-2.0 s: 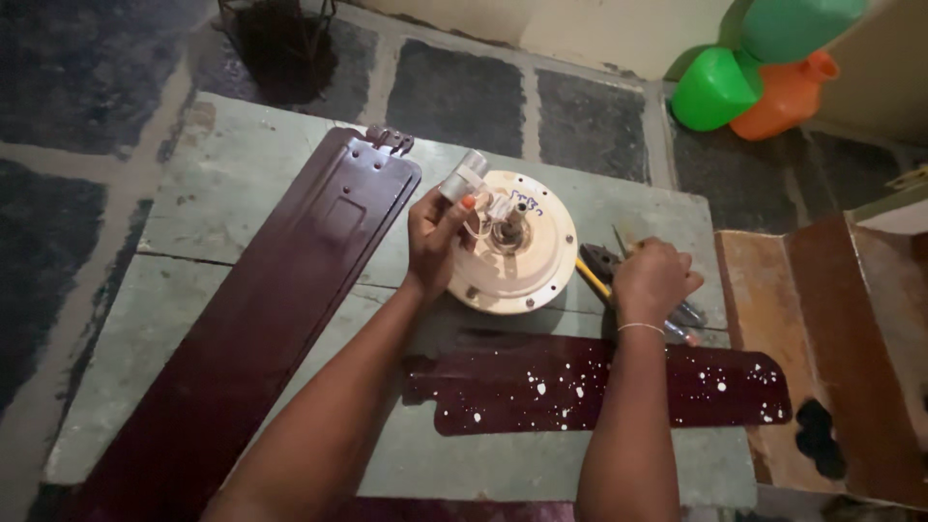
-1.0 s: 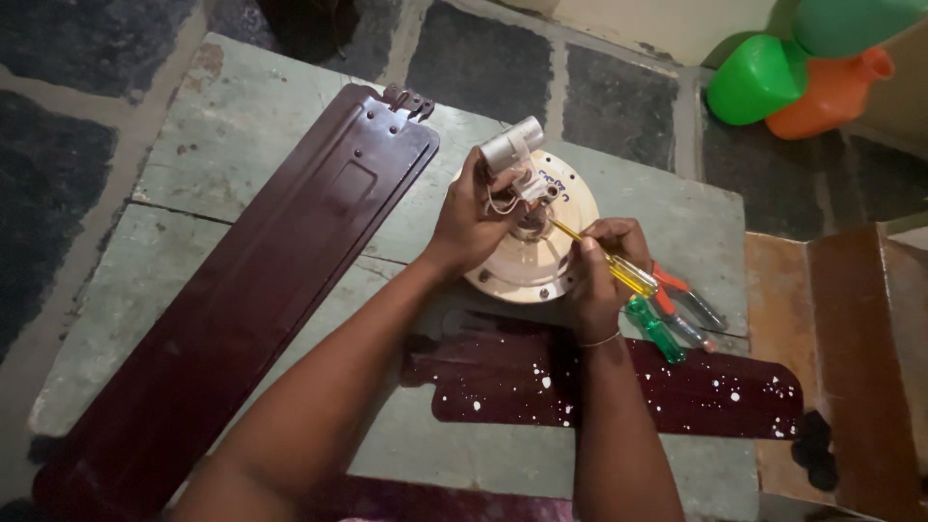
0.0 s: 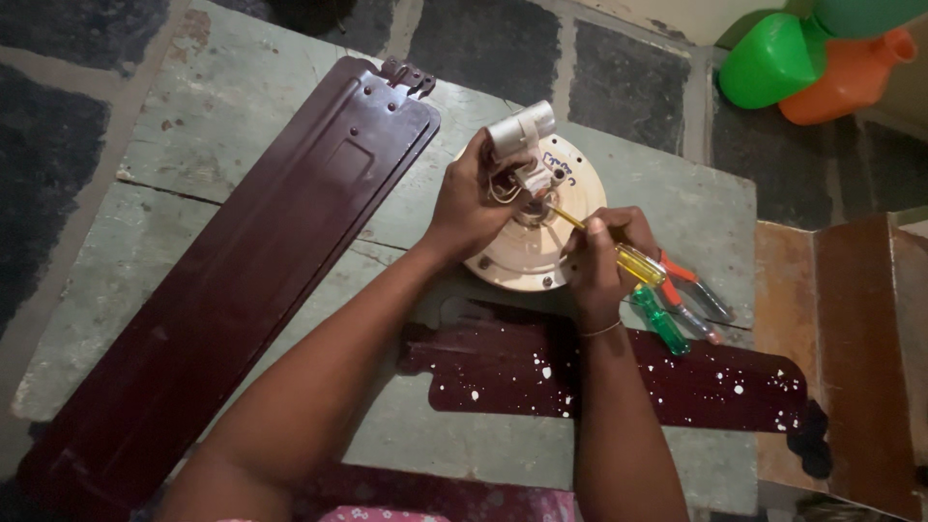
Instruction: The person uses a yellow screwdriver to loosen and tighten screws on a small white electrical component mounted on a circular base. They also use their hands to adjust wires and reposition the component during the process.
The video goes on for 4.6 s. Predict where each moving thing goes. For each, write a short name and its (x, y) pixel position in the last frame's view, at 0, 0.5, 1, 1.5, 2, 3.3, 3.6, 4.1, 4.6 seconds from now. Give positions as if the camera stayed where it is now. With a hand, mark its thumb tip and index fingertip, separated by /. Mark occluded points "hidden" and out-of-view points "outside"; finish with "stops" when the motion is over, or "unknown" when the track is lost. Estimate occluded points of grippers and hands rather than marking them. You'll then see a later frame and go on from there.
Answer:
yellow screwdriver: (616, 249) (591, 260) (602, 273) (594, 261) (598, 264) (612, 258) (614, 258) (611, 253) (601, 257)
left hand: (537, 193)/(518, 135) (541, 194)/(523, 142) (538, 207)/(531, 154) (541, 202)/(530, 161) (539, 206)/(530, 161) (540, 204)/(531, 157) (542, 199)/(530, 160) (539, 204)/(525, 169) (540, 200)/(534, 155)
right hand: (594, 218)/(591, 226) (570, 228)/(574, 237) (588, 233)/(581, 242) (577, 223)/(575, 232) (580, 228)/(576, 234) (594, 220)/(589, 231) (595, 221)/(590, 234) (591, 221)/(589, 233) (579, 231)/(589, 229)

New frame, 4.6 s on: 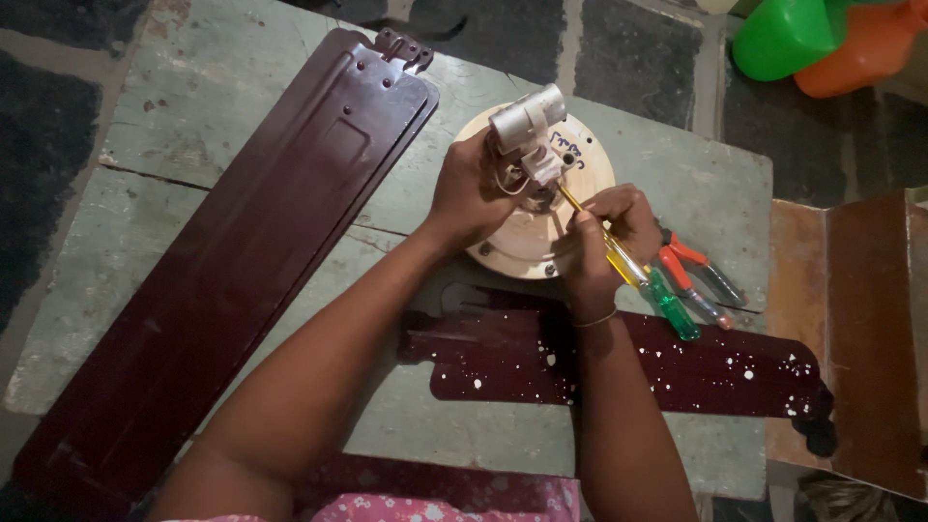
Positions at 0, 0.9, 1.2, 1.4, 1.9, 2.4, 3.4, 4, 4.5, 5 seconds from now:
yellow screwdriver: (608, 244) (636, 199) (637, 213) (635, 213) (603, 226) (631, 217) (632, 223) (609, 224) (632, 225) (615, 223)
silver capacitor with white wire connector: (528, 120) (501, 95) (500, 114) (492, 108) (498, 114) (500, 108) (515, 121) (515, 120) (520, 124) (517, 130)
left hand: (544, 183)/(537, 134) (548, 179)/(513, 104) (546, 169)/(507, 89) (539, 152)/(535, 132) (550, 170)/(542, 135) (548, 163)/(551, 127) (549, 180)/(552, 155) stops
right hand: (585, 216)/(596, 214) (607, 170)/(623, 152) (612, 176)/(610, 188) (615, 179)/(617, 195) (584, 190)/(584, 205) (610, 181)/(611, 200) (606, 199)/(602, 201) (590, 195)/(586, 209) (619, 188)/(608, 203) (599, 187)/(590, 205)

